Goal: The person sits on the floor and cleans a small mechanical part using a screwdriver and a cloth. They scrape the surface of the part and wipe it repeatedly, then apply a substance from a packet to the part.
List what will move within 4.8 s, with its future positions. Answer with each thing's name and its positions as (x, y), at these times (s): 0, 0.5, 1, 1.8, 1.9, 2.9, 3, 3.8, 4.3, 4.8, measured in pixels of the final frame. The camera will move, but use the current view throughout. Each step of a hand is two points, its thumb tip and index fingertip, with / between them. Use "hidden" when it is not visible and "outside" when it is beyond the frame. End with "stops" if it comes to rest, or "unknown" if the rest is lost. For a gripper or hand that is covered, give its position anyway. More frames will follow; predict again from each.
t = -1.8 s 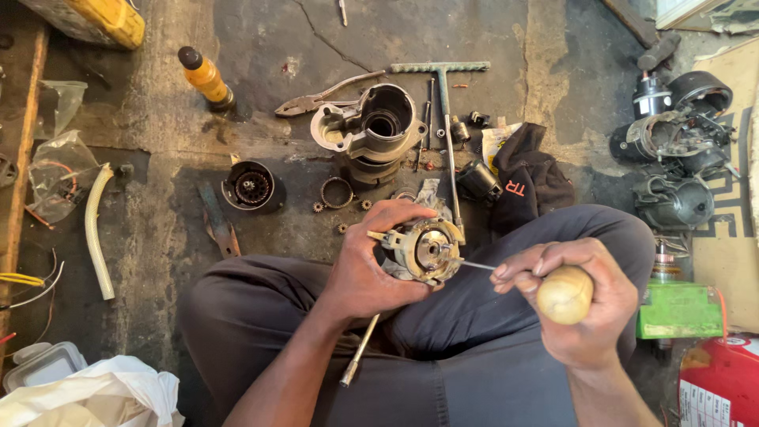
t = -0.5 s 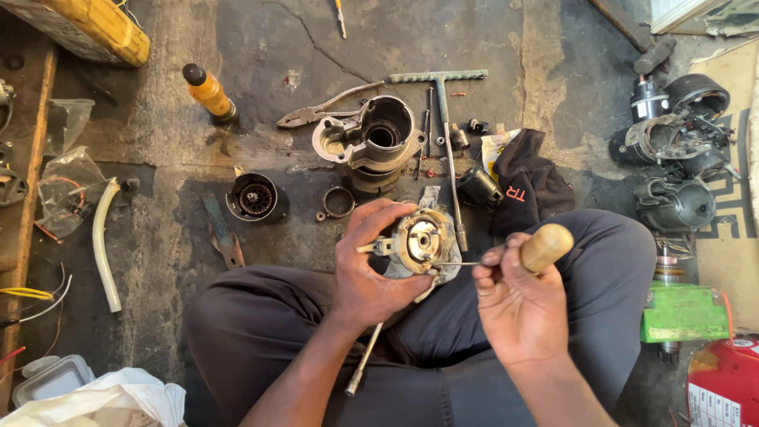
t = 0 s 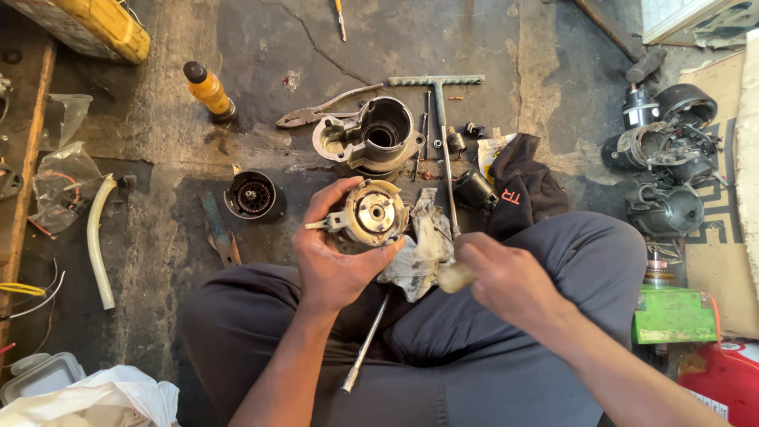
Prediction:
round gear assembly with plastic lever: (370, 215) (370, 212) (372, 214) (380, 213) (378, 215) (383, 221) (386, 227) (400, 240) (405, 242) (406, 248)
wooden-handled screwdriver: (457, 276) (438, 373) (479, 316) (460, 282) (471, 282) (434, 355) (440, 363) (521, 269) (512, 295) (532, 276)
left hand: (399, 242)/(358, 181) (399, 241)/(356, 179) (401, 243)/(360, 180) (404, 246)/(369, 182) (404, 246)/(368, 183) (404, 255)/(375, 187) (405, 263)/(380, 192) (405, 279)/(397, 207) (416, 283)/(404, 208) (414, 291)/(408, 211)
right hand: (477, 277)/(465, 259) (455, 363)/(437, 338) (485, 313)/(472, 294) (456, 282)/(436, 298) (467, 282)/(448, 298) (466, 360)/(462, 343) (480, 367)/(476, 348) (493, 267)/(492, 251) (484, 269)/(488, 259) (492, 259)/(490, 252)

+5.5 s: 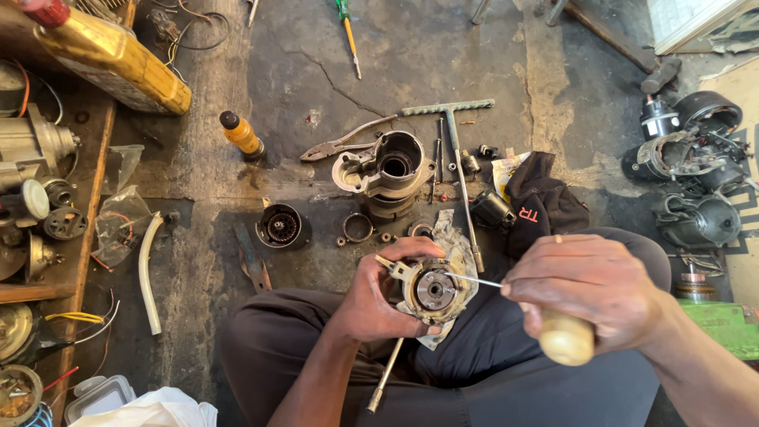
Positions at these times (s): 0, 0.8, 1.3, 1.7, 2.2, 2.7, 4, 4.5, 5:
round gear assembly with plastic lever: (431, 288) (394, 252) (391, 248) (392, 249) (413, 269) (426, 284) (422, 286) (422, 277) (427, 280)
wooden-handled screwdriver: (565, 334) (528, 305) (512, 292) (460, 319) (638, 284) (539, 272) (489, 253) (515, 263) (556, 235)
stained grey-white cloth: (458, 273) (441, 269) (452, 306) stops
left hand: (433, 333)/(438, 256) (410, 290)/(392, 219) (407, 287)/(389, 217) (409, 286)/(392, 217) (421, 310)/(413, 236) (426, 324)/(432, 251) (425, 330)/(430, 252) (427, 318)/(428, 247) (431, 319)/(432, 249)
right hand: (519, 304)/(520, 290) (454, 342)/(452, 330) (489, 313)/(485, 295) (447, 344)/(456, 346) (576, 293)/(579, 275) (501, 274)/(510, 268) (463, 276)/(471, 254) (474, 287)/(484, 264) (505, 257)/(522, 247)

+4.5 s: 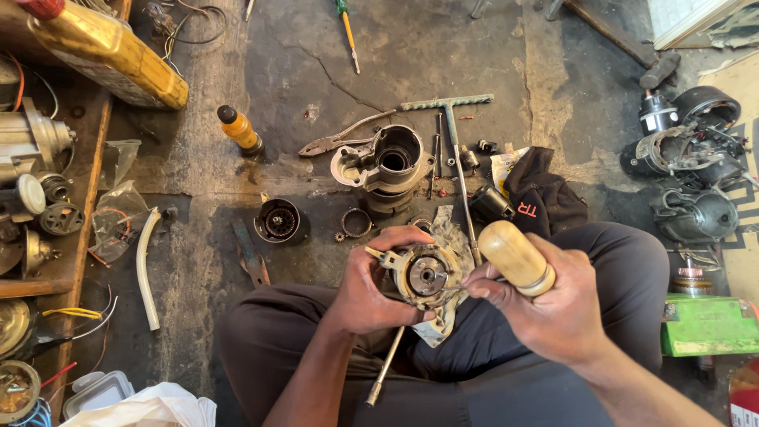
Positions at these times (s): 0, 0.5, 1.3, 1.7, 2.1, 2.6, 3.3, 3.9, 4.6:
round gear assembly with plastic lever: (423, 274) (428, 277) (434, 279) (436, 288) (437, 290) (435, 288) (435, 285) (389, 250) (384, 244)
wooden-handled screwdriver: (517, 260) (558, 232) (545, 230) (506, 214) (477, 214) (535, 189) (542, 226) (477, 293) (529, 330)
left hand: (428, 315)/(429, 244) (432, 316)/(433, 246) (438, 321)/(439, 247) (434, 332)/(446, 259) (437, 331)/(444, 257) (438, 330)/(446, 258) (438, 330)/(444, 253) (406, 290)/(392, 217) (401, 283)/(384, 212)
right hand: (476, 283)/(486, 261) (507, 254)/(524, 244) (492, 251)/(509, 242) (470, 250)/(486, 233) (448, 257)/(458, 232) (495, 228)/(506, 214) (490, 253)/(502, 241) (490, 301)/(471, 281) (495, 338)/(501, 329)

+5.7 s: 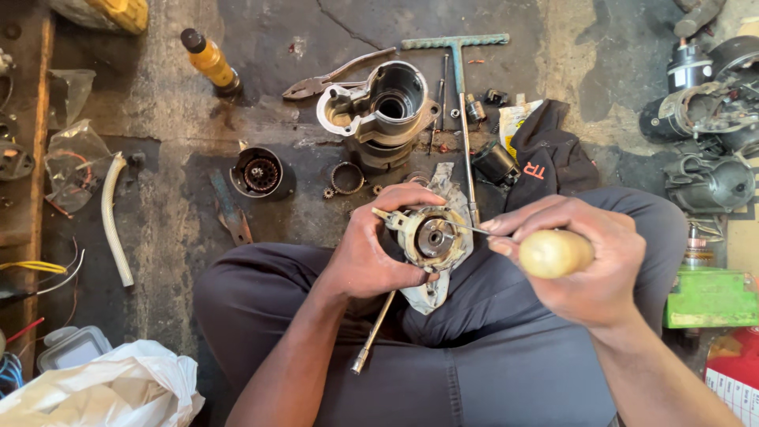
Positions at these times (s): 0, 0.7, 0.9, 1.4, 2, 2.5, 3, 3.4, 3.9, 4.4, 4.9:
round gear assembly with plastic lever: (429, 236) (430, 236) (433, 238) (437, 243) (437, 243) (438, 246) (438, 245) (438, 245) (438, 245) (437, 244) (427, 220)
wooden-handled screwdriver: (553, 253) (571, 230) (590, 220) (539, 213) (579, 196) (557, 195) (564, 192) (538, 195) (540, 191) (528, 186) (448, 247)
left hand: (426, 278)/(438, 205) (427, 276)/(440, 205) (428, 278)/(440, 207) (431, 281)/(448, 213) stops
right hand: (498, 241)/(522, 240) (509, 234)/(532, 228) (524, 227)/(546, 222) (492, 223)/(513, 215) (515, 217)/(542, 204) (496, 223)/(517, 209) (504, 218)/(526, 205) (484, 230)/(503, 213) (491, 232)/(508, 213) (479, 227)/(500, 203) (451, 263)/(451, 242)

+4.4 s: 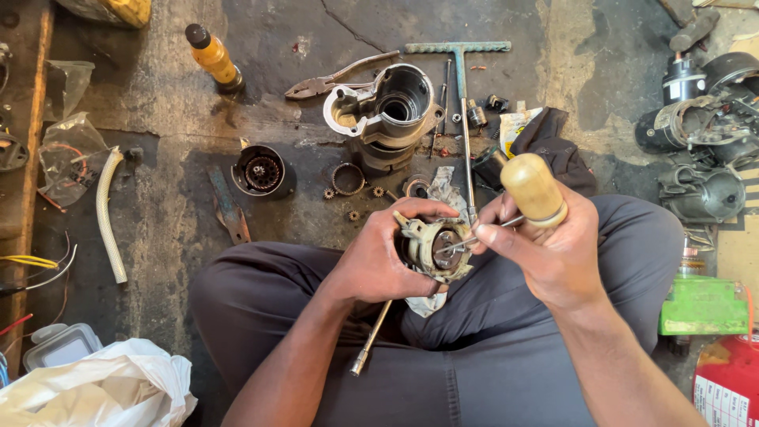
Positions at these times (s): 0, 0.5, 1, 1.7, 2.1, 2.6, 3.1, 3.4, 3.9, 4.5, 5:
round gear assembly with plastic lever: (439, 248) (429, 224) (437, 241) (382, 204) (406, 218) (418, 226) (423, 222) (424, 222) (420, 217) (388, 197) (380, 194)
wooden-handled screwdriver: (534, 192) (453, 252) (527, 250) (433, 337) (591, 319) (524, 291) (557, 237) (552, 233) (543, 248) (543, 275) (487, 361)
left hand: (438, 290)/(451, 219) (438, 286)/(452, 217) (437, 281)/(448, 212) (399, 246)/(384, 168) (413, 263)/(411, 184) (421, 269)/(424, 192) (428, 262)/(425, 188) (426, 263)/(424, 189) (431, 255)/(419, 181) (412, 232)/(387, 160) (405, 230)/(377, 156)
right hand: (483, 232)/(505, 208) (455, 269)/(456, 246) (488, 262)/(504, 243) (459, 337)/(442, 320) (517, 291)/(540, 294) (482, 262)/(504, 267) (495, 247)/(513, 241) (492, 248)/(511, 237) (484, 256)/(504, 249) (496, 282)/(506, 274) (486, 357)/(476, 337)

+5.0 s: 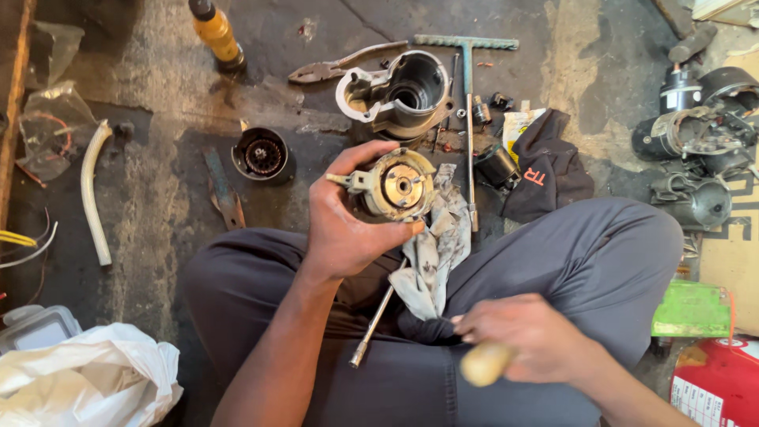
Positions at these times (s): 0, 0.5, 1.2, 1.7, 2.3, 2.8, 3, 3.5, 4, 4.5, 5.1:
round gear assembly with plastic lever: (396, 186) (399, 183) (395, 180) (397, 179) (394, 183) (394, 181) (393, 180) (423, 213) (435, 218) (432, 225) (438, 240)
wooden-handled screwdriver: (487, 362) (480, 330) (453, 164) (474, 157) (445, 220) (446, 229) (454, 223) (536, 287) (740, 182) (596, 283) (558, 220)
stained grey-white cloth: (434, 247) (434, 247) (435, 252) (440, 243) (430, 261) (429, 260) (428, 260) hidden (461, 278) (468, 274) (484, 276)
left hand: (419, 225)/(396, 145) (421, 225)/(400, 143) (419, 220)/(397, 138) (419, 221)/(396, 140) (415, 223)/(394, 144) (415, 221)/(394, 141) (416, 219)/(396, 139) (451, 255)/(443, 180) (470, 251)/(466, 191) (454, 260)/(450, 194) (462, 282)/(464, 209)
right hand: (486, 357)/(477, 337) (491, 325)/(476, 312) (456, 184)/(455, 189) (479, 180)/(468, 171) (463, 212)/(448, 207) (454, 212)/(461, 214) (470, 207)/(461, 203) (528, 247)/(525, 225) (696, 203)/(658, 210) (521, 273)/(529, 262) (485, 237)/(495, 231)

